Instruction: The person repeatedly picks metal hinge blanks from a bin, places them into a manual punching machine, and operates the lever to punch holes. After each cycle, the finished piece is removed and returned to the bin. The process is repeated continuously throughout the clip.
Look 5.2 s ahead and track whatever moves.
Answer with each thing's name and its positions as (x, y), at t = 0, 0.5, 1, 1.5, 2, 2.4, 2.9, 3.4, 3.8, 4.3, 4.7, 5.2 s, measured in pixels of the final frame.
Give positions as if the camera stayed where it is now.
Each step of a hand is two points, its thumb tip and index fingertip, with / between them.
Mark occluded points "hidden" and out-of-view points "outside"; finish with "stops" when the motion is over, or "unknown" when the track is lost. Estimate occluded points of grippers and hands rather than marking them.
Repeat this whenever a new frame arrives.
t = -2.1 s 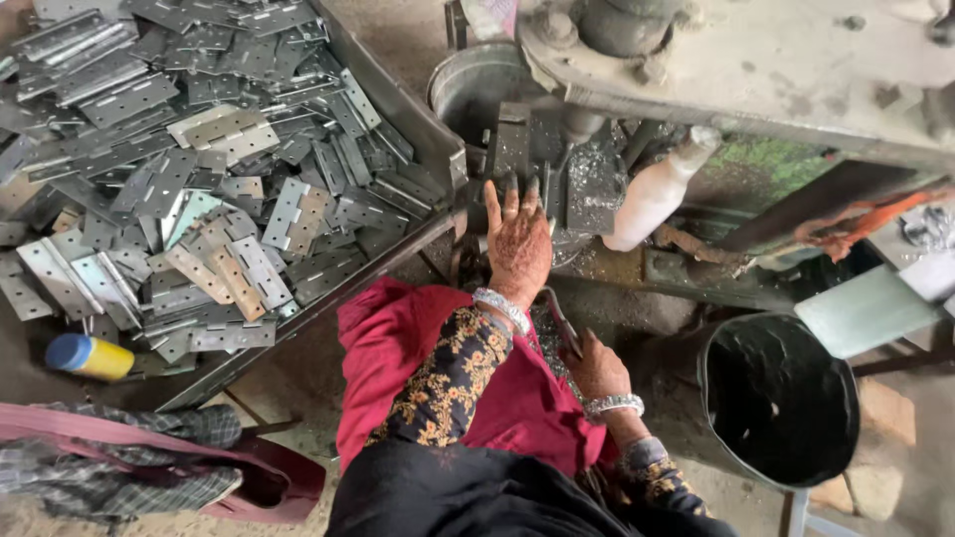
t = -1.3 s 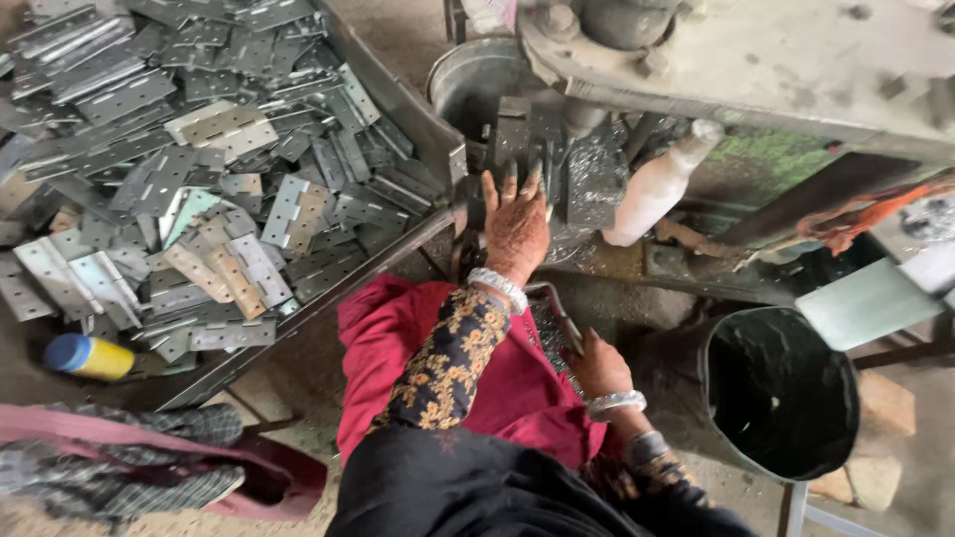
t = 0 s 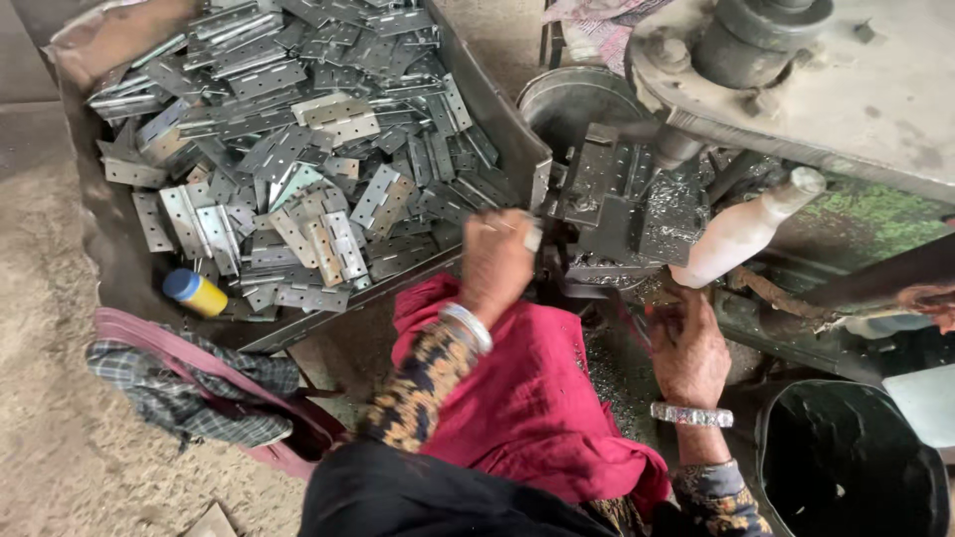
metal machine lever: (636, 328) (612, 313) (626, 324) (610, 336) (596, 349) (593, 356) (595, 351) (598, 340) (599, 342) (603, 336) (600, 331) (611, 335)
dark steel hinge: hidden hidden (440, 185) (592, 221) (576, 187) (580, 183) (583, 181) (577, 184) (583, 169) (586, 163) hidden hidden
left hand: (528, 247)/(527, 236) (461, 178)/(458, 173) (435, 181)/(431, 160) (609, 270)/(600, 243) (598, 240)/(582, 212) (596, 242)/(585, 212) (592, 235)/(587, 212) (589, 238)/(586, 209) (592, 224)/(585, 216) (600, 204)/(597, 184) (610, 222)/(592, 195) (621, 226)/(614, 213)
right hand: (656, 321)/(683, 288) (635, 315)/(662, 277) (641, 320)/(667, 288) (619, 333)/(646, 306) (584, 367)/(618, 353) (584, 374)/(610, 366) (585, 366)/(611, 352) (589, 362)/(615, 348) (595, 364)/(623, 351) (605, 362)/(640, 344) (610, 346)/(644, 323) (620, 320)/(661, 295)

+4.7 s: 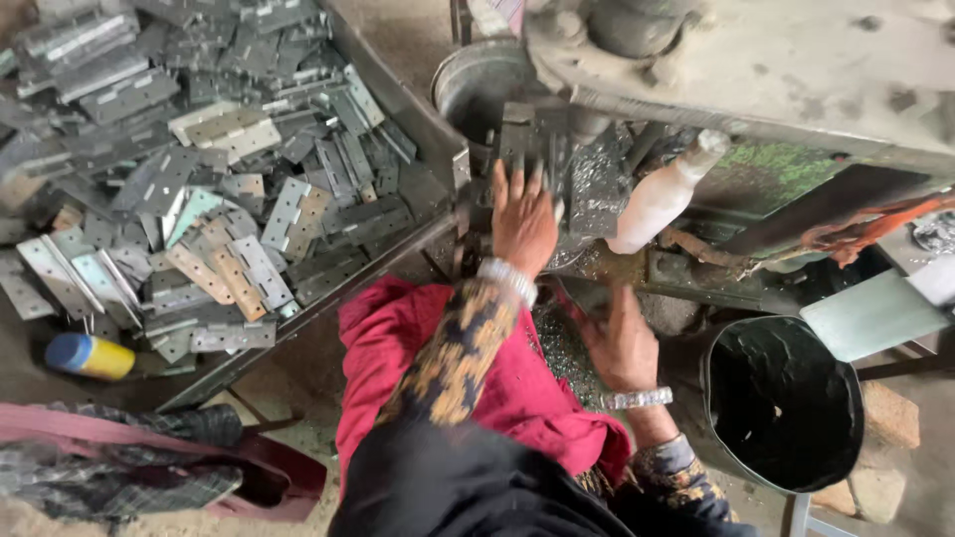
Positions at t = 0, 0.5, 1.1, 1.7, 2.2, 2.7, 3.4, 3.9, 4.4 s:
metal machine lever: (570, 306) (583, 309) (571, 302) (568, 311) (567, 326) (570, 327) (572, 343) (571, 322) (574, 310)
dark steel hinge: hidden (551, 177) (524, 178) (528, 163) (532, 147) (534, 140) hidden hidden hidden
left hand: (563, 199)/(541, 174) (574, 201)/(565, 189) (565, 221)/(538, 178) (556, 211)/(539, 192) (548, 187)/(540, 165) (552, 186)/(543, 170) (533, 216)/(532, 187) (363, 217)/(358, 198) (372, 227)/(361, 207)
right hand: (581, 318)/(609, 290) (589, 293)/(623, 263) (577, 293)/(604, 268) (576, 335)/(596, 318) (570, 332)/(585, 321) (561, 346)/(591, 321) (562, 367)/(590, 348) (577, 322)/(597, 299) (573, 318)/(592, 299)

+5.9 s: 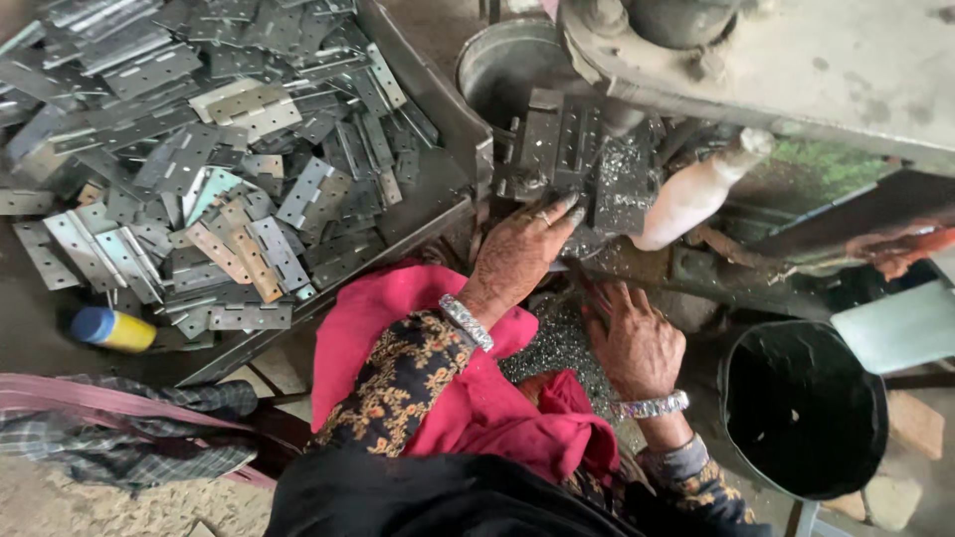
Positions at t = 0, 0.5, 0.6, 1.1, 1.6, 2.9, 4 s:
metal machine lever: (588, 291) (592, 306) (595, 305) (591, 334) (600, 321) (600, 318) (605, 300)
dark steel hinge: (558, 194) (564, 174) (563, 178) (562, 172) (562, 158) (567, 140) hidden
left hand: (556, 239)/(575, 212) (584, 218)/(567, 195) (591, 223)/(566, 198) (579, 221)/(569, 198) (576, 218)/(569, 200) (579, 199)/(573, 179) (586, 215)/(575, 184)
right hand: (588, 316)/(609, 288) (584, 328)/(610, 281) (584, 326)/(611, 284) (580, 349)/(605, 337) (592, 341)/(608, 323) (599, 334)/(626, 301) (603, 306)/(622, 279)

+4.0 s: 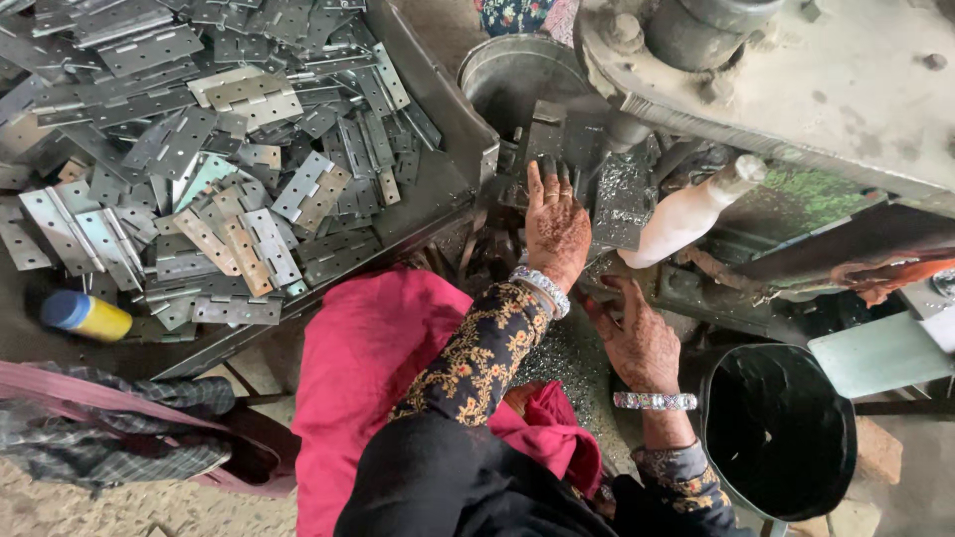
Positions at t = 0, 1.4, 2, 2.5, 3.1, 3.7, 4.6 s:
metal machine lever: (592, 306) (580, 337) (581, 344) (578, 305) (586, 322) (586, 317) (580, 347)
gray and tan steel hinge: (310, 192) (310, 192) (310, 192) (305, 177) (516, 239) (564, 185) (563, 187)
left hand: (578, 217)/(568, 185) (576, 211)/(566, 194) (580, 204)/(572, 175) (315, 190)/(286, 167) (511, 220)/(502, 200) (577, 236)/(559, 211) (575, 230)/(566, 209)
right hand: (591, 312)/(610, 286) (578, 351)/(595, 340) (571, 365)/(594, 356) (593, 305)/(610, 273) (590, 321)/(613, 295) (585, 324)/(607, 297) (571, 363)/(594, 348)

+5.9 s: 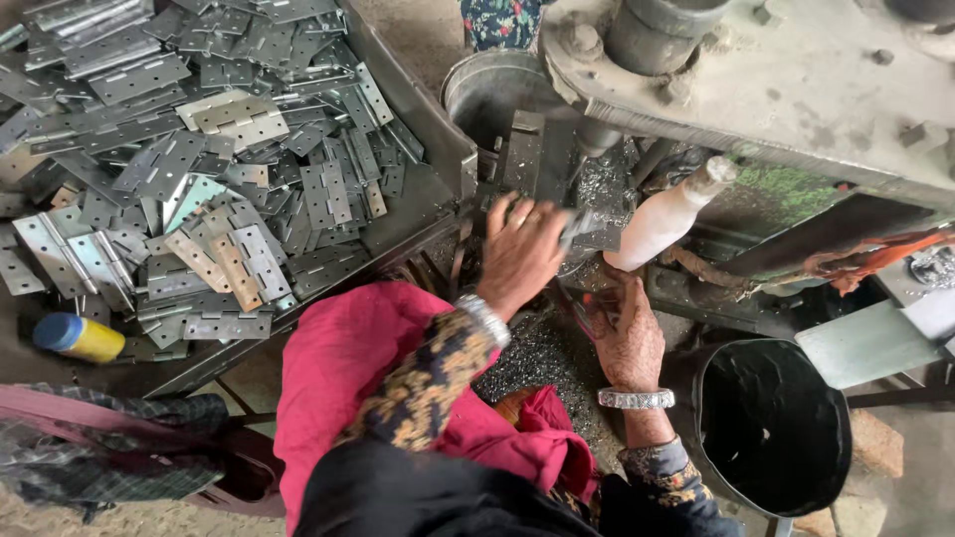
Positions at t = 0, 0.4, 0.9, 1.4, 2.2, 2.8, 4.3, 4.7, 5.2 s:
metal machine lever: (576, 312) (573, 308) (565, 346) (565, 345) (565, 342) (612, 278) (575, 312) (567, 359) (574, 347)
dark steel hinge: (564, 224) (537, 206) (536, 176) (532, 171) (533, 151) hidden hidden hidden hidden
dark steel hinge: hidden hidden hidden hidden hidden hidden (536, 208) (535, 192) (536, 180)
left hand: (560, 238)/(558, 213) (560, 237)/(538, 226) (560, 228)/(546, 217) (545, 222)/(545, 203) (553, 194)/(540, 173) (349, 186)/(313, 164) (565, 254)/(546, 234) (552, 248)/(540, 227) (551, 233)/(544, 211)
right hand: (588, 304)/(609, 270) (585, 308)/(606, 276) (555, 361)/(579, 351) (549, 361)/(575, 345) (555, 361)/(581, 352) (632, 245)/(611, 239) (594, 332)/(584, 301) (558, 373)/(577, 360) (567, 364)/(585, 356)

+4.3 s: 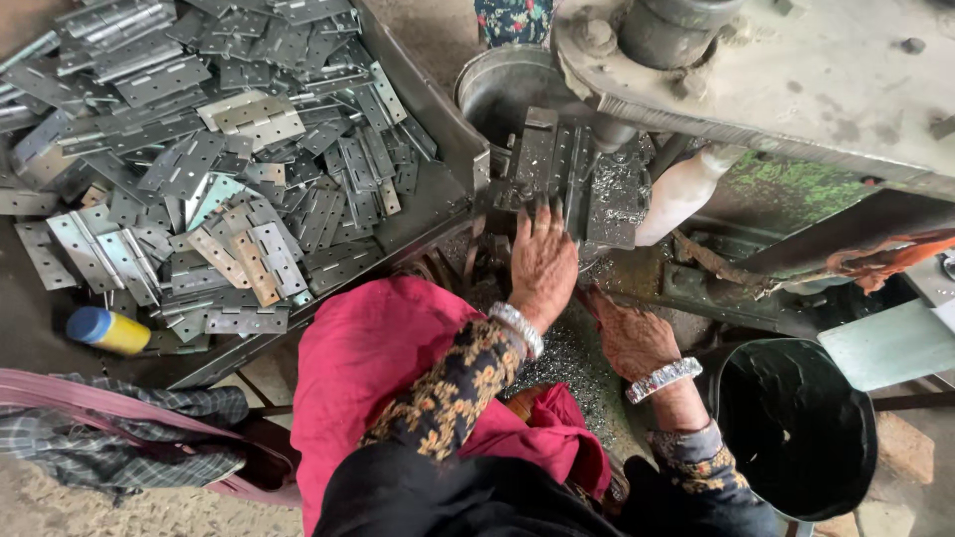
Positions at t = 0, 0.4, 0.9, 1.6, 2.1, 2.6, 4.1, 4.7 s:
metal machine lever: (588, 301) (581, 348) (587, 337) (579, 343) (582, 333) (584, 319) (584, 336) (585, 340)
dark steel hinge: (549, 198) (547, 183) (548, 170) (547, 160) (550, 148) hidden hidden hidden
dark steel hinge: hidden hidden hidden hidden hidden (579, 177) (551, 166) (553, 145)
left hand: (577, 244)/(559, 224) (564, 238)/(553, 217) (564, 223)/(557, 202) (561, 209)/(557, 181) (567, 199)/(560, 176) (597, 214)/(605, 186) (564, 215)/(561, 212) (566, 191)/(559, 178)
right hand: (607, 321)/(596, 291) (571, 363)/(591, 349) (580, 354)/(598, 346) (572, 362)/(589, 358) (578, 354)/(587, 342) (583, 325)/(599, 304) (591, 359)/(587, 355) (585, 358)/(602, 356)

